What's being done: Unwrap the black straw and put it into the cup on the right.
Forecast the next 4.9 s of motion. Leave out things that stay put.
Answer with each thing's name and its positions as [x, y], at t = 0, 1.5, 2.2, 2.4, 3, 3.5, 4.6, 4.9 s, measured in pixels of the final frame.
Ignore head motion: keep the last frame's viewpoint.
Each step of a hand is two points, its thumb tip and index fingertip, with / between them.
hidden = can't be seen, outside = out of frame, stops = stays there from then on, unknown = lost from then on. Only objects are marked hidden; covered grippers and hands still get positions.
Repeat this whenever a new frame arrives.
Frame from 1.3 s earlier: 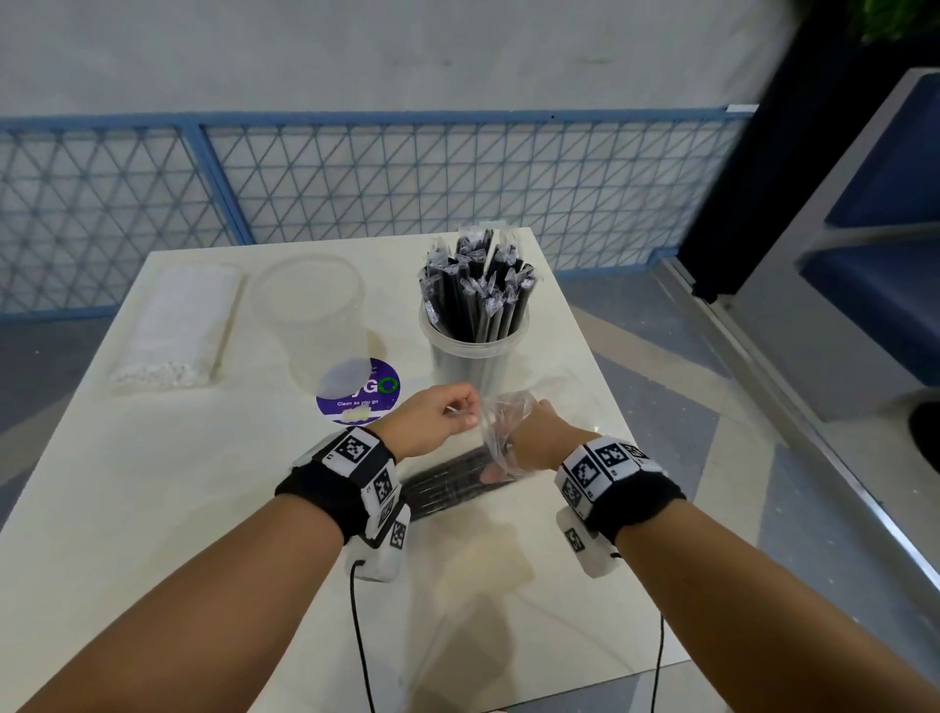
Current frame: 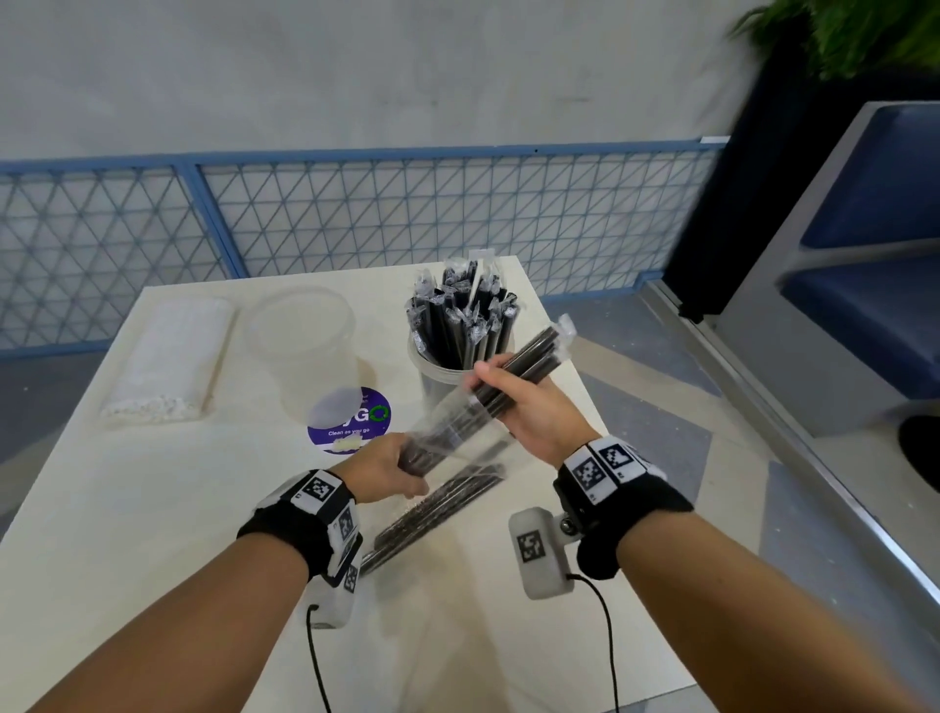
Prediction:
bunch of wrapped black straws: [482, 400] [497, 335] [486, 350] [495, 350] hidden hidden hidden hidden
bunch of wrapped black straws: [419, 526] [419, 526] [419, 526] [419, 526] [419, 526] [390, 506] [469, 432] [498, 404]
clear plastic bag: [426, 492] [404, 542] [404, 542] [404, 542] [412, 546] [423, 491] [433, 497] [440, 506]
left hand: [426, 489]/[435, 459] [444, 372]/[417, 327] [450, 375]/[419, 337] [453, 373]/[416, 337] [424, 505]/[407, 502] [458, 441]/[463, 416] [448, 483]/[447, 471] [473, 500]/[467, 463]
right hand: [476, 370]/[485, 377] [458, 326]/[496, 293] [461, 322]/[469, 283] [481, 290]/[493, 255] [499, 466]/[479, 479] [460, 485]/[456, 477] [528, 401]/[511, 379] [487, 383]/[483, 391]

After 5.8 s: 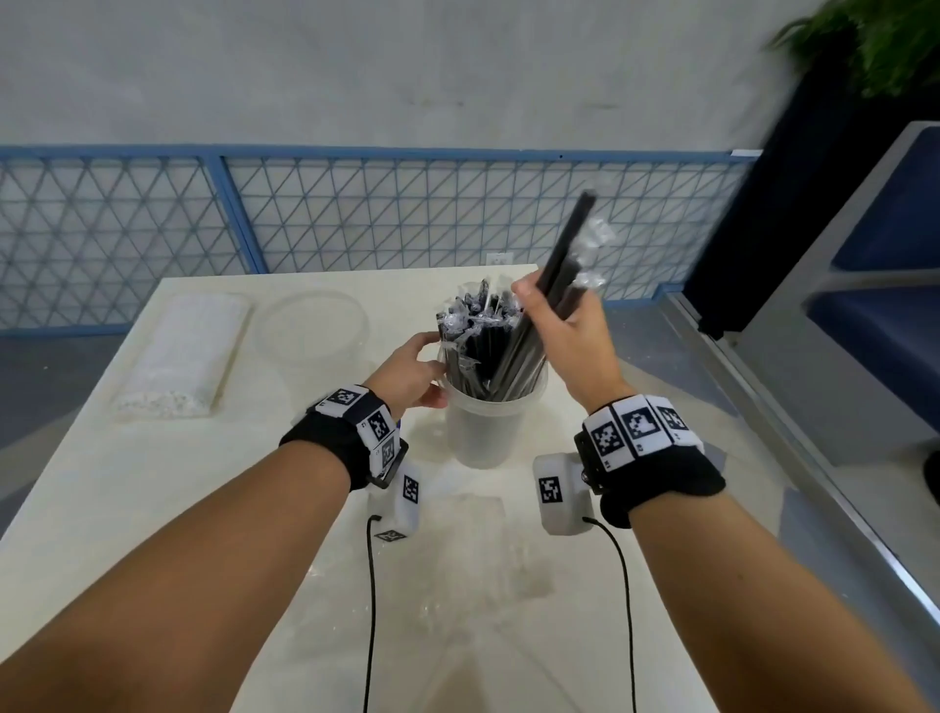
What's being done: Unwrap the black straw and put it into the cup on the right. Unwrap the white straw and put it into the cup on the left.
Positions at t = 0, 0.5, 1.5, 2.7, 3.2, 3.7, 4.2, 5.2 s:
bunch of wrapped black straws: [540, 316] [505, 350] [505, 366] hidden hidden hidden hidden hidden
left hand: [441, 370]/[446, 340] [437, 381]/[448, 349] [449, 374]/[453, 332] [489, 406]/[421, 327] [472, 398]/[449, 354] [458, 392]/[443, 355] [460, 390]/[442, 356] unknown
right hand: [517, 280]/[517, 284] [487, 311]/[525, 263] [481, 354]/[529, 267] [467, 324]/[455, 301] [460, 339]/[447, 332] [485, 312]/[486, 288] [450, 334]/[464, 300] unknown

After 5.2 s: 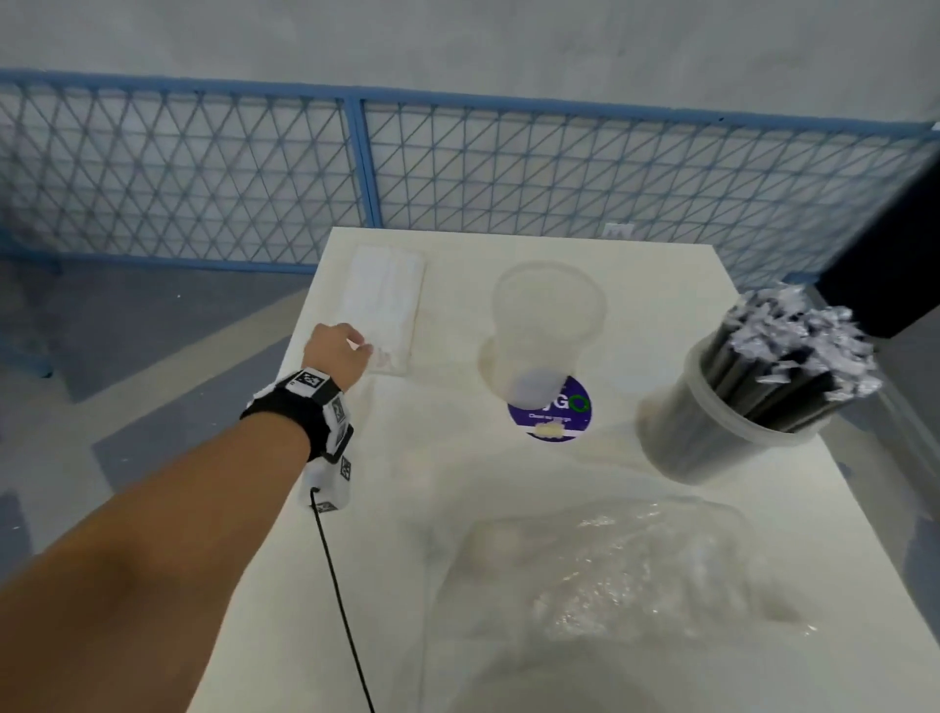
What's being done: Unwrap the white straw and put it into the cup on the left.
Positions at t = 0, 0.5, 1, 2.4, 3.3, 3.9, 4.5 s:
plastic pack of white straws: [379, 306] hidden hidden [487, 461] [496, 529] [486, 567] [496, 549]

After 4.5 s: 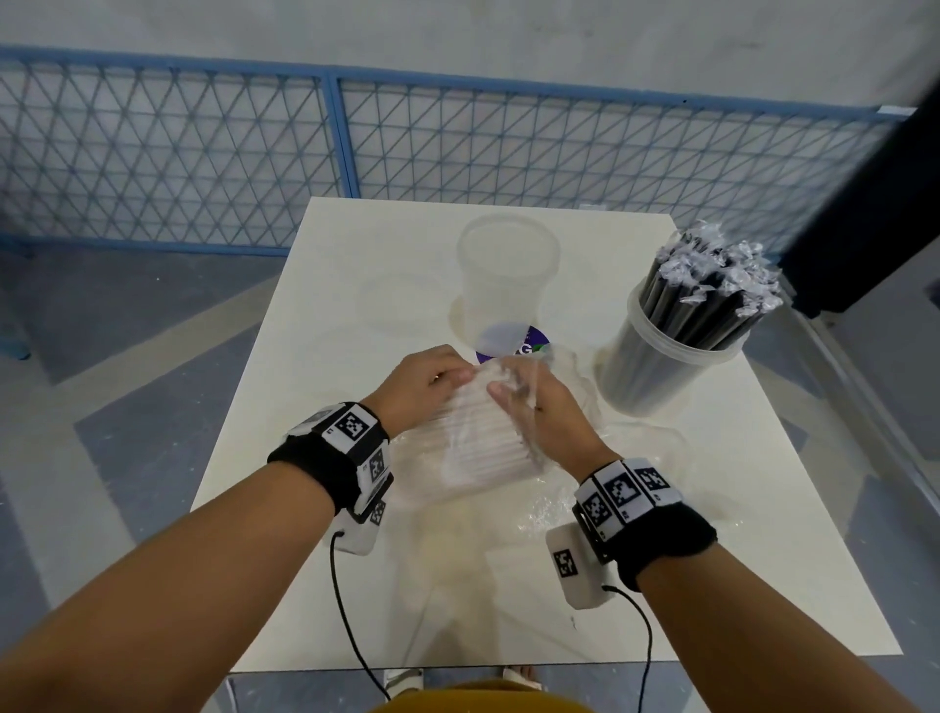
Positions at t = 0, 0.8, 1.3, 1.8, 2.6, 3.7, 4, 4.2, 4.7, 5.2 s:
plastic pack of white straws: [455, 445] [456, 432] [460, 430] [466, 432] [427, 481] [427, 481] [427, 481] [427, 481] [431, 469] [447, 449]
bunch of wrapped white straws: [463, 412] [492, 377] [525, 362] [573, 336] [633, 268] [566, 215] [522, 299] stops
clear plastic cup: [505, 282] [505, 282] [505, 282] [505, 282] [505, 282] [482, 322] stops
left hand: [467, 367]/[480, 370] [450, 357]/[451, 372] [451, 357]/[454, 373] [461, 361]/[464, 376] [461, 353]/[454, 357] [459, 314]/[431, 287] [458, 313]/[430, 286] [455, 309]/[435, 283] [440, 413]/[424, 414] [426, 399]/[430, 404]
right hand: [498, 378]/[497, 367] [542, 337]/[541, 337] [554, 326]/[551, 325] [542, 318]/[537, 322] [603, 254]/[595, 279] [519, 224]/[530, 221] [507, 254]/[528, 232] [551, 219]/[562, 211] [569, 383]/[546, 380] [528, 387]/[516, 381]

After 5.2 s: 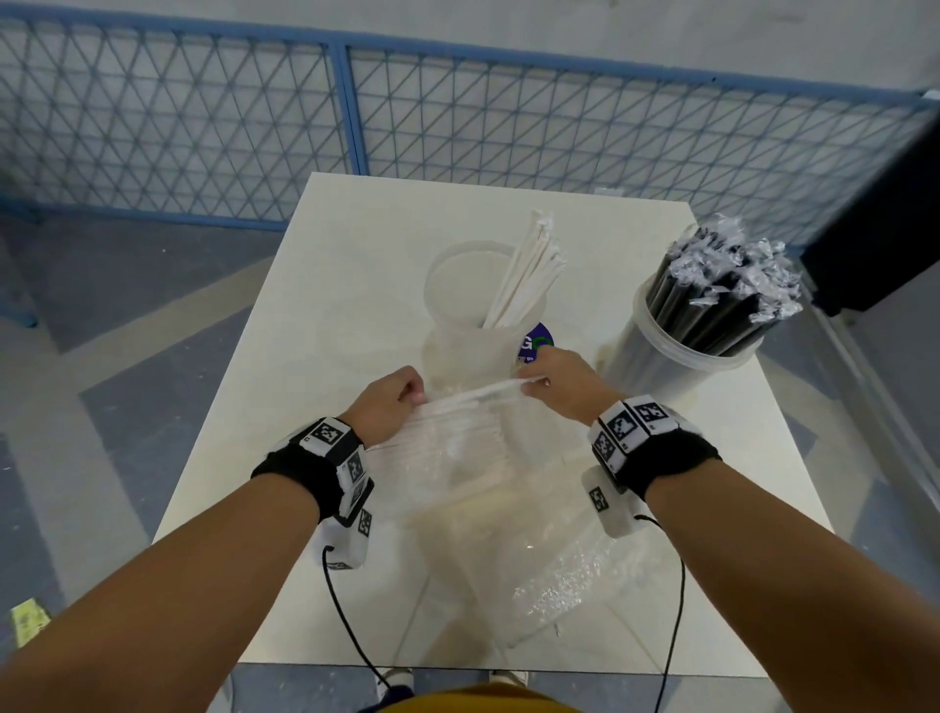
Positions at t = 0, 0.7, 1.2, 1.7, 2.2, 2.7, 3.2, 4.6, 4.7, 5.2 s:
plastic pack of white straws: [433, 448] [441, 438] [445, 451] [444, 445] [450, 435] [446, 434] [436, 447] [416, 448] [416, 448] [426, 452]
bunch of wrapped white straws: hidden hidden [458, 422] [489, 390] [534, 345] [571, 318] [702, 250] [512, 289] stops
left hand: [416, 393]/[419, 399] [440, 375]/[439, 386] [447, 376]/[446, 387] [495, 442]/[487, 385] [488, 408]/[493, 372] [486, 404]/[489, 369] [468, 425]/[466, 399] [449, 295]/[437, 295] [449, 293]/[437, 294] [436, 407]/[422, 396]
right hand: [523, 384]/[512, 377] [505, 413]/[496, 373] [493, 413]/[481, 387] [523, 365]/[533, 366] [526, 327]/[520, 336] [557, 285]/[550, 285] [705, 183]/[697, 207] [516, 218]/[526, 181] [504, 233]/[509, 198] [543, 357]/[535, 362]

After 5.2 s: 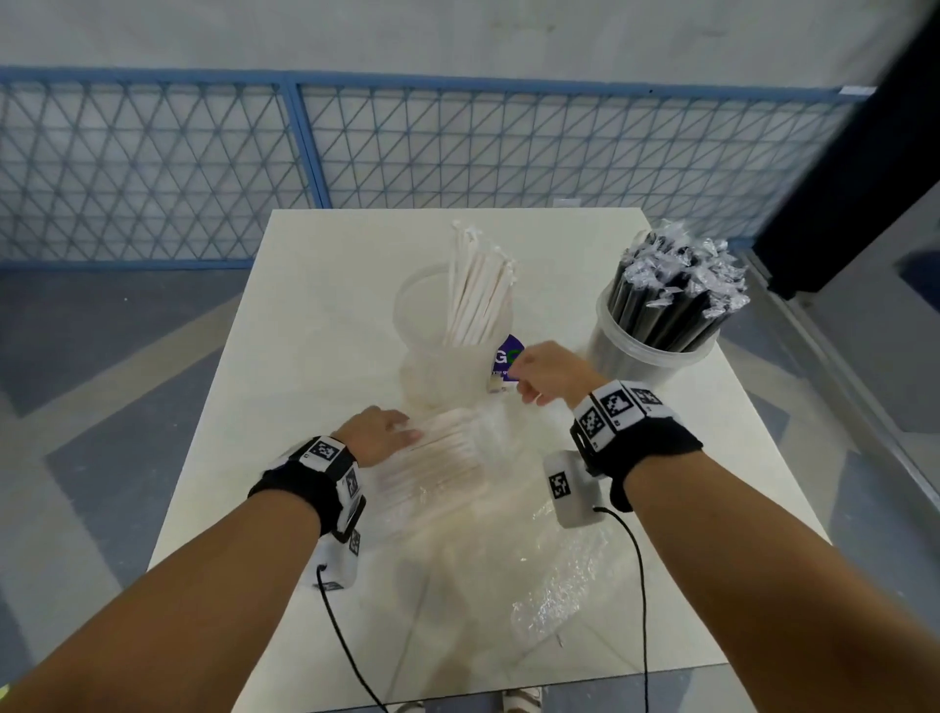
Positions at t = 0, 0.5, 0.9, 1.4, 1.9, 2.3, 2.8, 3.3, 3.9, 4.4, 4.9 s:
plastic pack of white straws: [411, 478] [421, 471] [427, 459] [432, 453] [432, 458] [433, 466] [413, 474] [393, 490] stops
bunch of wrapped white straws: hidden hidden [435, 436] [457, 402] [484, 374] [492, 362] [535, 325] [579, 273] [495, 263] [468, 278] [454, 300]
left hand: [417, 431]/[402, 421] [421, 412]/[430, 421] [422, 391]/[440, 387] [419, 390]/[436, 391] [479, 432]/[471, 398] [476, 437]/[467, 410] [463, 445]/[439, 428] [436, 439]/[418, 409] [412, 315]/[413, 315] [411, 313]/[414, 310] [411, 314]/[401, 313]
right hand: [516, 370]/[510, 376] [484, 420]/[469, 409] [462, 412]/[458, 400] [504, 378]/[496, 361] [520, 339]/[541, 329] [513, 302]/[528, 315] [543, 262]/[527, 294] [589, 200]/[585, 217] [463, 253]/[477, 245] [437, 258]/[449, 235] [430, 253]/[463, 194]

